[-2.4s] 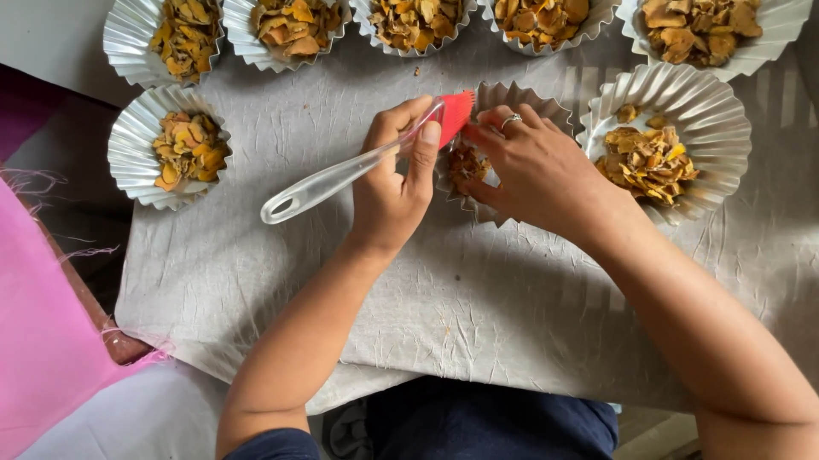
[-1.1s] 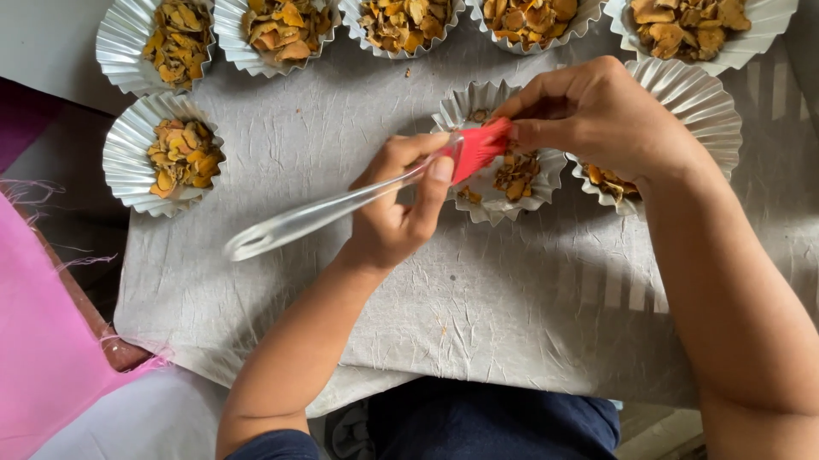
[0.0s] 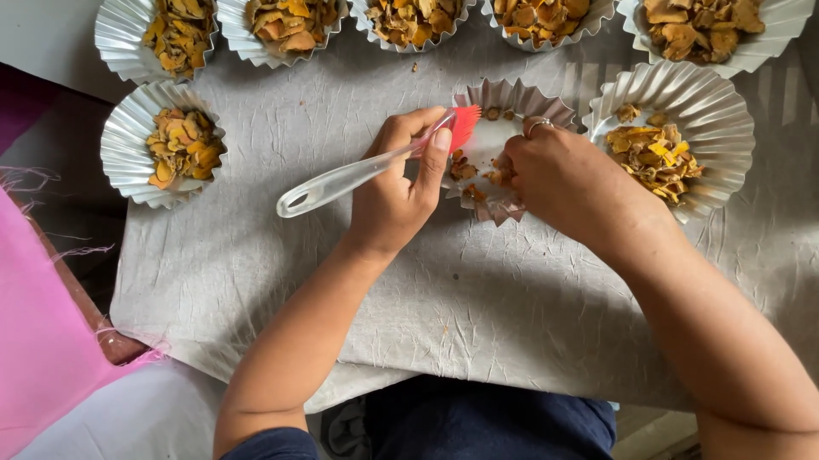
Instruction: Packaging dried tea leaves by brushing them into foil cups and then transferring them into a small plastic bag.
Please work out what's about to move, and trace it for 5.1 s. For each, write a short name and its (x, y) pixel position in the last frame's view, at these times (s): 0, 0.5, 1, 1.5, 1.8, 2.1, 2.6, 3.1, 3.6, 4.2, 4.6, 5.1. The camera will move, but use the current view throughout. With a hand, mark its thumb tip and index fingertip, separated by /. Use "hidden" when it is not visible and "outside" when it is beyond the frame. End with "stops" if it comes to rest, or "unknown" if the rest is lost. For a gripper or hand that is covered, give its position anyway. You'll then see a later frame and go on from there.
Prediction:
red silicone brush with clear handle: (381, 162) (377, 162) (368, 177) (376, 172) (360, 167) (363, 155) (358, 159) (365, 181) (388, 176) (488, 100) (493, 104) (474, 90)
stack of fluted foil cups: (507, 149) (507, 149) (507, 149) (507, 149) (507, 149) (507, 149) (507, 149) (507, 149) (507, 149) (531, 141) (531, 139) (524, 137)
left hand: (447, 131)/(443, 108) (442, 133)/(438, 110) (436, 155)/(436, 125) (447, 151)/(444, 123) (430, 139)/(423, 109) (425, 128)/(421, 100) (420, 124)/(416, 97) (438, 153)/(435, 121) (460, 156)/(457, 126) (552, 134)/(544, 134) (539, 124)/(530, 131) (541, 126)/(538, 130)
right hand: (520, 188)/(527, 169) (510, 165)/(508, 165) (517, 128)/(516, 116) (668, 141)/(664, 134) (597, 114)/(619, 124) (475, 202)/(446, 169) (494, 175)/(491, 172) (525, 129)/(522, 115) (664, 127)/(673, 110) (566, 180)/(585, 210) (576, 180)/(585, 204) (578, 182)/(595, 211)

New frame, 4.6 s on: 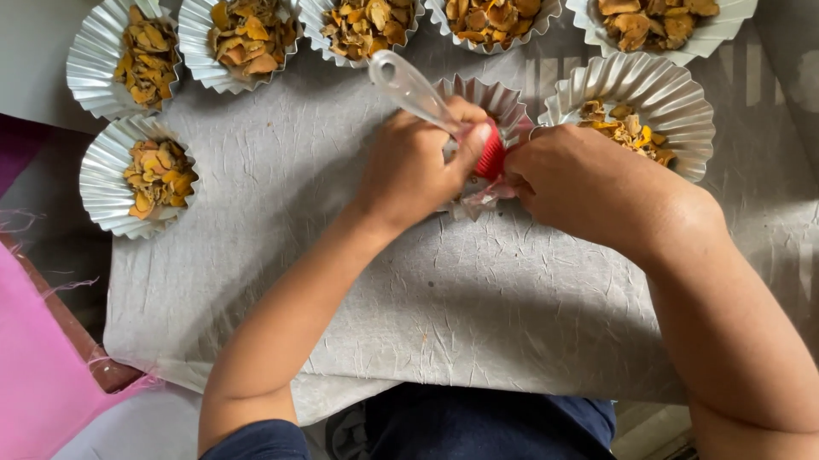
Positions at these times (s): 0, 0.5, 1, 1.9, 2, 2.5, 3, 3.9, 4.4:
red silicone brush with clear handle: (440, 114) (419, 102) (419, 92) (303, 154) (308, 155) (305, 149) (301, 153) (308, 185) (326, 179)
left hand: (486, 130)/(481, 137) (487, 133)/(487, 136) (456, 131)/(455, 141) (352, 128)/(354, 88) (354, 131)/(360, 92) (349, 127)/(357, 92) (348, 132)/(366, 104) (365, 164)/(375, 124) (369, 150)/(372, 105)
right hand: (533, 181)/(545, 204) (536, 182)/(553, 211) (536, 184)/(556, 210) (483, 160)/(474, 150) (457, 167)/(460, 133) (441, 161)/(448, 124) (440, 166)/(428, 160) (531, 112)/(533, 85) (525, 129)/(516, 109)

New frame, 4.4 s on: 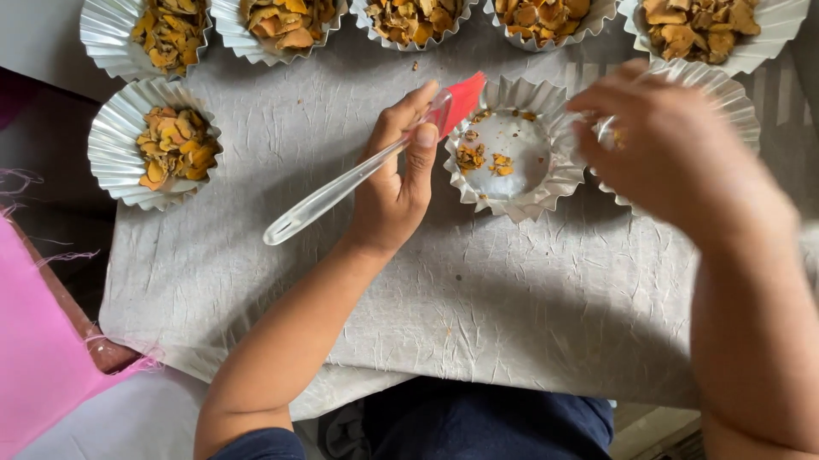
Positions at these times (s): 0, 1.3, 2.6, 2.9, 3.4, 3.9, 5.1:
red silicone brush with clear handle: (376, 161) (353, 141) (372, 179) (394, 179) (397, 168) (449, 171) (376, 196)
stack of fluted foil cups: (516, 148) (516, 148) (516, 148) (516, 148) (516, 148) (507, 167) (521, 190)
left hand: (429, 134)/(431, 89) (406, 124)/(413, 74) (435, 160)/(451, 122) (459, 169)/(468, 137) (458, 157)/(465, 128) (502, 173)/(492, 154) (456, 171)/(466, 159)
right hand: (578, 128)/(567, 108) (459, 157)/(457, 146) (633, 114)/(627, 95) (658, 125)/(672, 131) (575, 115)/(576, 84) (558, 134)/(542, 133) (564, 139)/(557, 120)

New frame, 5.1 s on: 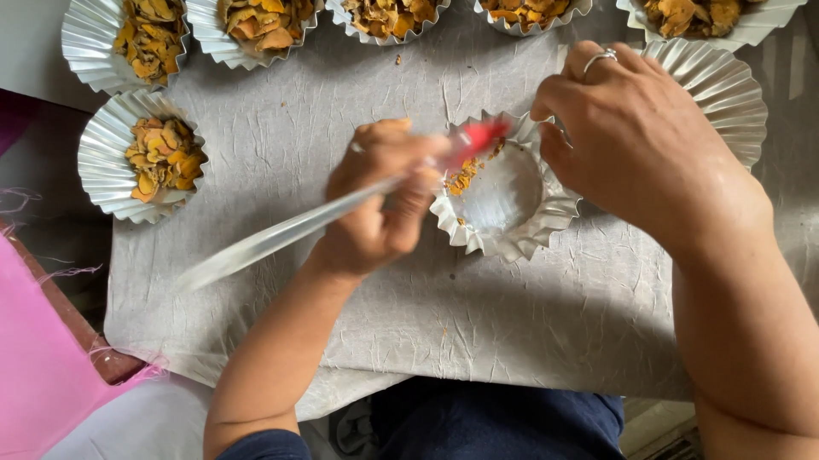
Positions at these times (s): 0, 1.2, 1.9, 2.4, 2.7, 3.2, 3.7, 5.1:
red silicone brush with clear handle: (348, 202) (358, 159) (341, 155) (312, 191) (329, 196) (320, 160) (335, 160) (325, 151)
stack of fluted foil cups: (504, 185) (483, 184) stops
left hand: (429, 172)/(442, 157) (405, 141)/(408, 87) (390, 135)/(387, 86) (383, 179)/(401, 153) (390, 179)/(408, 152) (392, 152)/(411, 136) (391, 144)/(409, 111) (378, 131)/(391, 98)
right hand: (550, 129)/(543, 108) (457, 211)/(451, 175) (447, 169)/(458, 177) (507, 146)/(493, 135) (510, 153)/(492, 139) (665, 131)/(691, 112) (487, 179)/(493, 179) (441, 160)/(456, 168)

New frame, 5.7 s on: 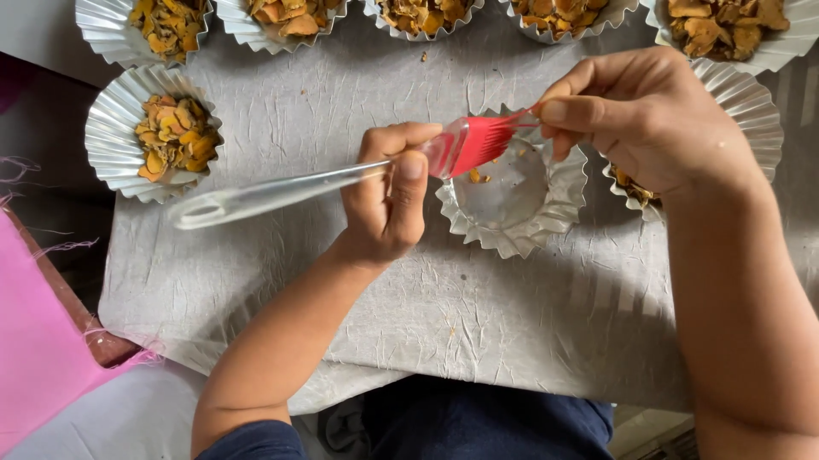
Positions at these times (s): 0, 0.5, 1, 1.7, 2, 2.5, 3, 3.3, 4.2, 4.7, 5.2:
red silicone brush with clear handle: (348, 176) (355, 163) (364, 152) (369, 149) (369, 147) (349, 170) (331, 159) (313, 166) (303, 161) (167, 82) outside
stack of fluted foil cups: (512, 183) (512, 183) (512, 183) (512, 183) (512, 183) (512, 183) (512, 183) (512, 183) (775, 341) (800, 344) (800, 344)
left hand: (414, 164)/(432, 132) (424, 151)/(438, 120) (429, 140)/(440, 110) (430, 137)/(440, 107) (432, 132)/(444, 106) (423, 158)/(438, 127) (403, 143)/(414, 110) (371, 143)/(381, 104) (381, 147)/(391, 128) (311, 52)/(328, 31) outside
right hand: (548, 115)/(551, 120) (647, 138)/(648, 122) (675, 112)/(687, 120) (471, 192)/(478, 171) (477, 178)/(483, 174) (568, 128)/(566, 107) (579, 215)/(575, 169) (495, 244)/(486, 239) (707, 408)/(707, 384) (663, 413)/(708, 385) (545, 418)/(559, 400)

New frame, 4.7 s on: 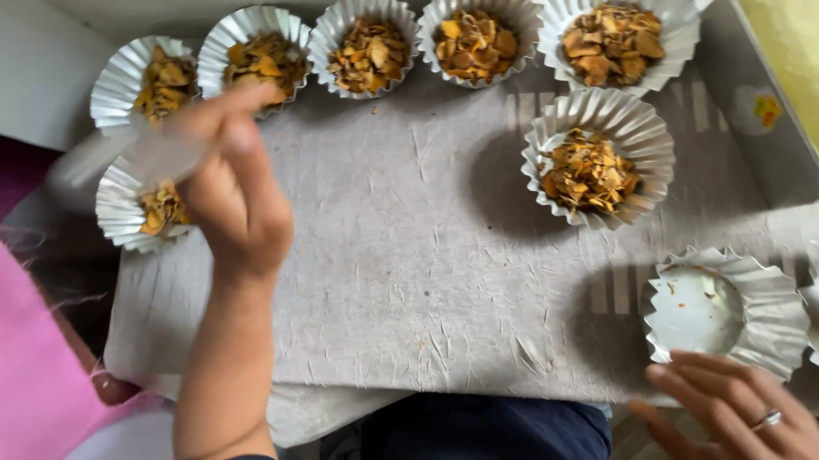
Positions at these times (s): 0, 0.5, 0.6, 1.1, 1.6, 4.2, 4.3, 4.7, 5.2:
red silicone brush with clear handle: (147, 153) (358, 22) (384, 18) stops
fluted foil cup of dried leaves: (598, 157) (598, 157) (598, 157) (592, 156) (427, 164) (400, 169) stops
small clear plastic bag: hidden hidden hidden hidden hidden hidden (708, 129) (547, 191) (526, 191)
left hand: (247, 122)/(266, 106) (383, 31)/outside (389, 41)/outside (535, 184)/(537, 186) (416, 219)/(413, 219) (441, 257)/(415, 212) (469, 267)/(430, 183) (495, 209)/(487, 129) (512, 219)/(504, 180)
right hand: (617, 402)/(647, 368) (498, 411)/(508, 393) (513, 409)/(523, 389) (689, 401)/(700, 378) outside unknown

